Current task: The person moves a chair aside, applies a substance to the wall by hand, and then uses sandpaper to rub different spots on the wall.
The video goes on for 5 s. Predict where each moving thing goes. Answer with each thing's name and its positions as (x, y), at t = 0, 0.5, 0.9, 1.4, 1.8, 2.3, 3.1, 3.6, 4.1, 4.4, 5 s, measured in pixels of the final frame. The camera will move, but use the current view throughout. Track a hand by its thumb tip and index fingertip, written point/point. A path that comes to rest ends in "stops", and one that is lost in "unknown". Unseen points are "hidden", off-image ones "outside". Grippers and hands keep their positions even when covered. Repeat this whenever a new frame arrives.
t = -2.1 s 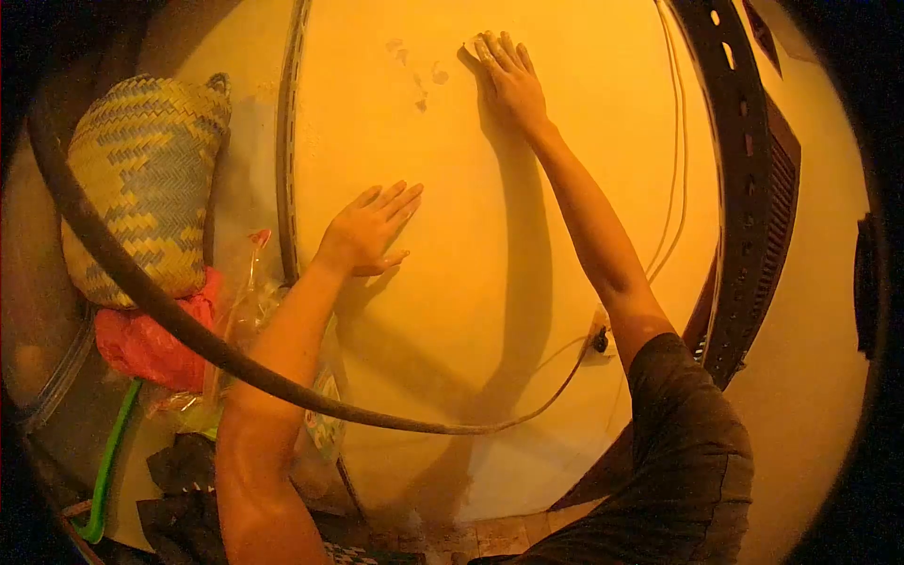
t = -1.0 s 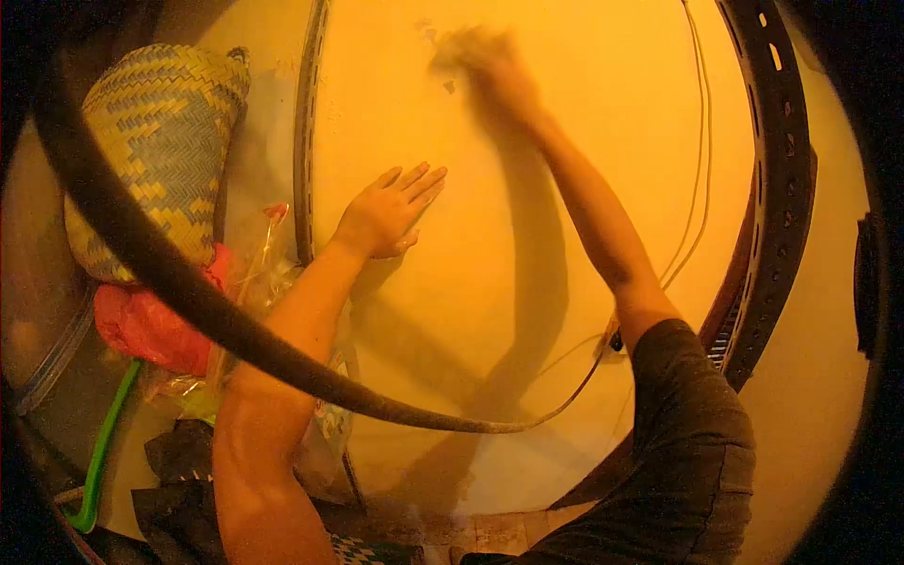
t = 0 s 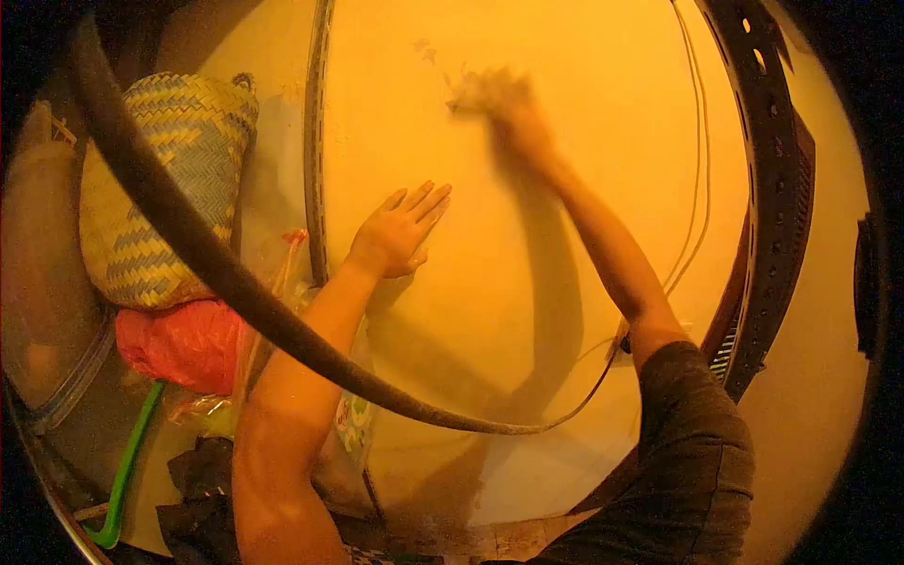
worn piece of sandpaper: (472, 93) (430, 114) (438, 47) (413, 41) (356, 101) (408, 58) (425, 67) (437, 42) (454, 87) (429, 80) (404, 30)
left hand: (418, 251)/(446, 197) (416, 254)/(441, 202) (419, 254)/(441, 199) (415, 256)/(439, 200) (414, 260)/(439, 205) (412, 259)/(438, 203) (412, 265)/(434, 208) stops
right hand: (508, 91)/(489, 72) (447, 120)/(425, 107) (451, 72)/(426, 51) (418, 48)/(401, 30) (372, 108)/(346, 95) (426, 65)/(402, 66) (445, 81)/(420, 68) (446, 63)/(424, 48) (471, 105)/(462, 84) (456, 94)/(438, 72) (429, 42)/(413, 19)

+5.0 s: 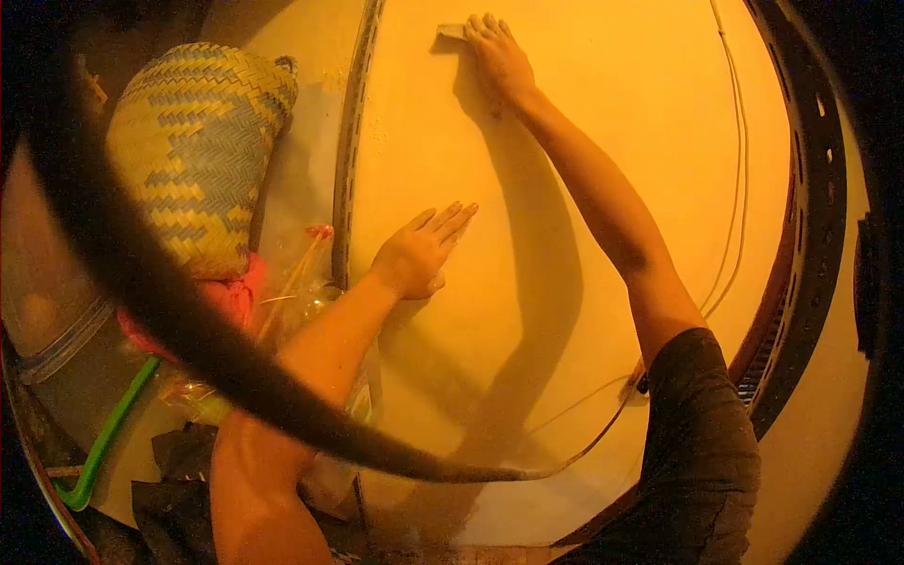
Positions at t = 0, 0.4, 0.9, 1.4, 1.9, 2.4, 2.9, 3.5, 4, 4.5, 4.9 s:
worn piece of sandpaper: (456, 32) (463, 58) (467, 84) (474, 107) (469, 92) (460, 54) (460, 69) (486, 27) (468, 63) (491, 22) (468, 81)
right hand: (481, 49)/(466, 23) (481, 75)/(475, 48) (490, 106)/(476, 75) (495, 123)/(486, 94) (491, 105)/(481, 78) (485, 68)/(475, 44) (486, 70)/(475, 51) (508, 40)/(498, 19) (487, 65)/(467, 40) (505, 33)/(489, 16) (484, 88)/(460, 75)

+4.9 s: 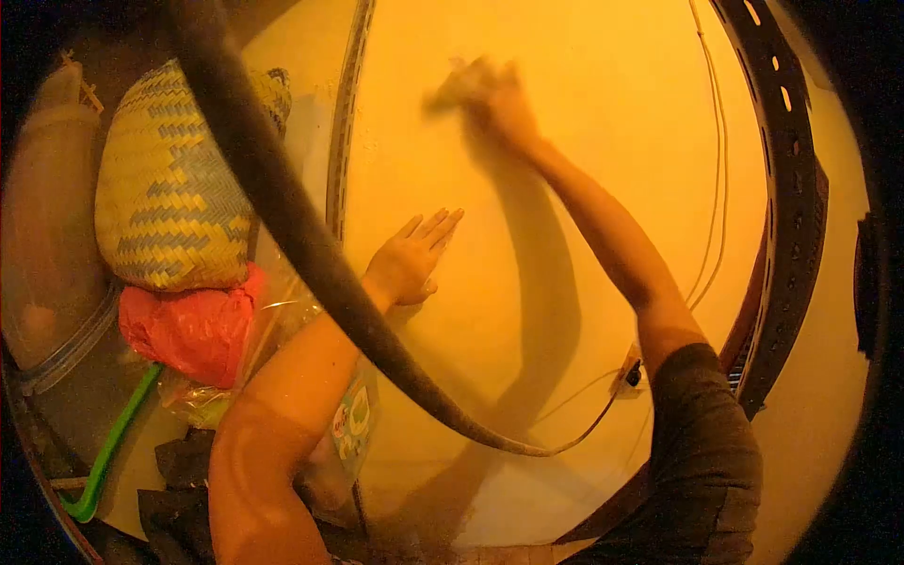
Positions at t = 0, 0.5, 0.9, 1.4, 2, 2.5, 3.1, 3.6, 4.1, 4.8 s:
worn piece of sandpaper: (452, 90) (470, 131) (484, 141) (520, 85) (463, 110) (456, 123) (473, 88) (442, 147) (507, 50) (497, 68)
right hand: (467, 97)/(445, 85) (497, 135)/(472, 123) (508, 149)/(487, 140) (536, 102)/(522, 93) (490, 104)/(479, 93) (487, 100)/(469, 88) (481, 81)/(472, 66) (486, 84)/(476, 66) (491, 86)/(489, 57) (498, 98)/(488, 82)

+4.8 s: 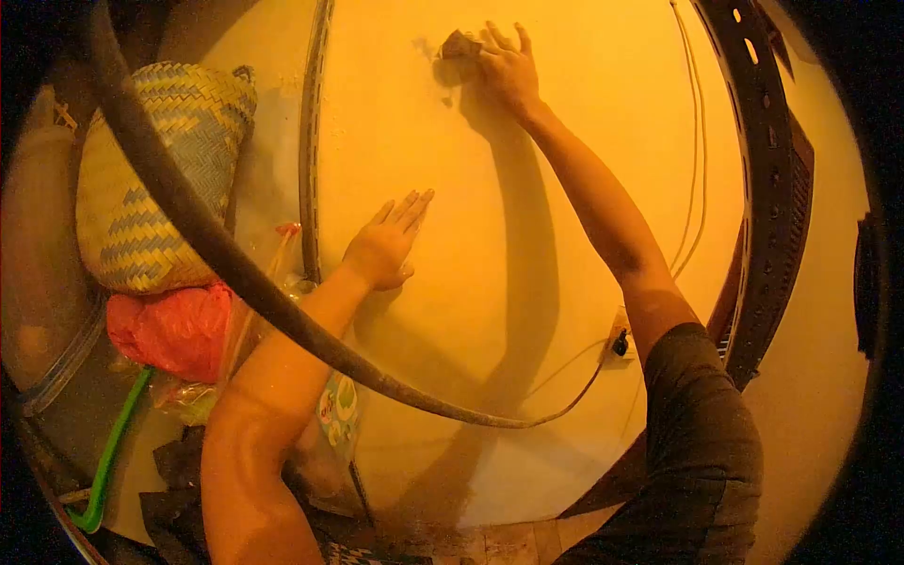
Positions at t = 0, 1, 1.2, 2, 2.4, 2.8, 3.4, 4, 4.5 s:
worn piece of sandpaper: (460, 47) (578, 253) (615, 365) (582, 506) (587, 507) (576, 504) (580, 497) (570, 501) (570, 505)
left hand: (409, 265)/(424, 206) (410, 263)/(426, 206) (416, 249)/(433, 193) (468, 142)/(449, 93) (414, 166)/(407, 118) (399, 171)/(391, 126) (449, 81)/(427, 43) (478, 106)/(458, 61) (505, 120)/(485, 72)
right hand: (463, 75)/(452, 61) (575, 267)/(570, 263) (618, 378)/(610, 387) (584, 507)/(590, 519) (590, 507)/(591, 520) (579, 506)/(586, 518) (585, 498)/(593, 511) (575, 500)/(580, 511) (574, 504)/(585, 516)

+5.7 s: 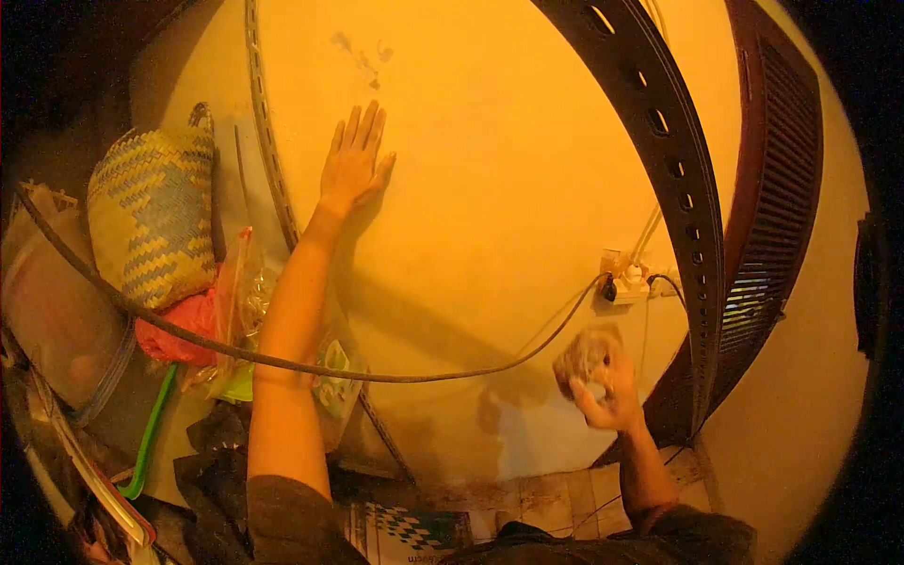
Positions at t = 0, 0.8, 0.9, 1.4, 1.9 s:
worn piece of sandpaper: (585, 362) (380, 80) (375, 84) (368, 74) (381, 51)
right hand: (574, 381)/(574, 372) (403, 96)/(385, 79) (397, 98)/(375, 81) (386, 91)/(355, 74) (396, 74)/(368, 70)

